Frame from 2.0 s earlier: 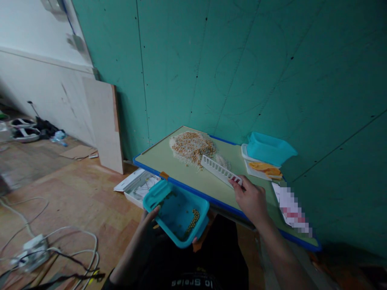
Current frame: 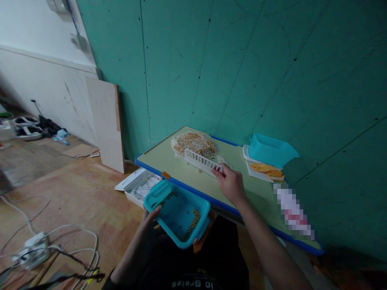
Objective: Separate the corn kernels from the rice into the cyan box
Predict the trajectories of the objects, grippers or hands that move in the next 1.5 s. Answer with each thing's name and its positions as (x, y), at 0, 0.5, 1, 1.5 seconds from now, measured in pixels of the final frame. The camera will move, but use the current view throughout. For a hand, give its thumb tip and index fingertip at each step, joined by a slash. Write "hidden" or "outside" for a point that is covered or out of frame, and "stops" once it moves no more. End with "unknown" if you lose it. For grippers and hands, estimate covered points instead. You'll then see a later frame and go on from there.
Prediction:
white slotted plastic scraper: (203, 164) (199, 168) (196, 171) (192, 181)
right hand: (213, 168)/(212, 171) (210, 172)/(210, 174) (208, 176)/(208, 178) (211, 187)/(206, 189)

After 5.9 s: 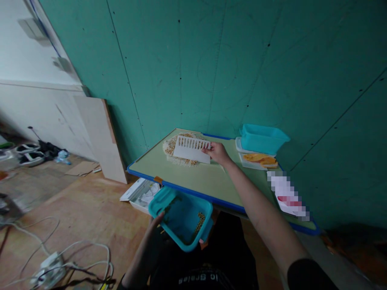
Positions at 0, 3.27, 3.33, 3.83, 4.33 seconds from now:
white slotted plastic scraper: (192, 149) (225, 176) (223, 178) (212, 168) (209, 170)
right hand: (199, 150)/(201, 149) (234, 184)/(237, 189) (233, 187)/(234, 192) (222, 173)/(223, 180) (219, 174)/(221, 181)

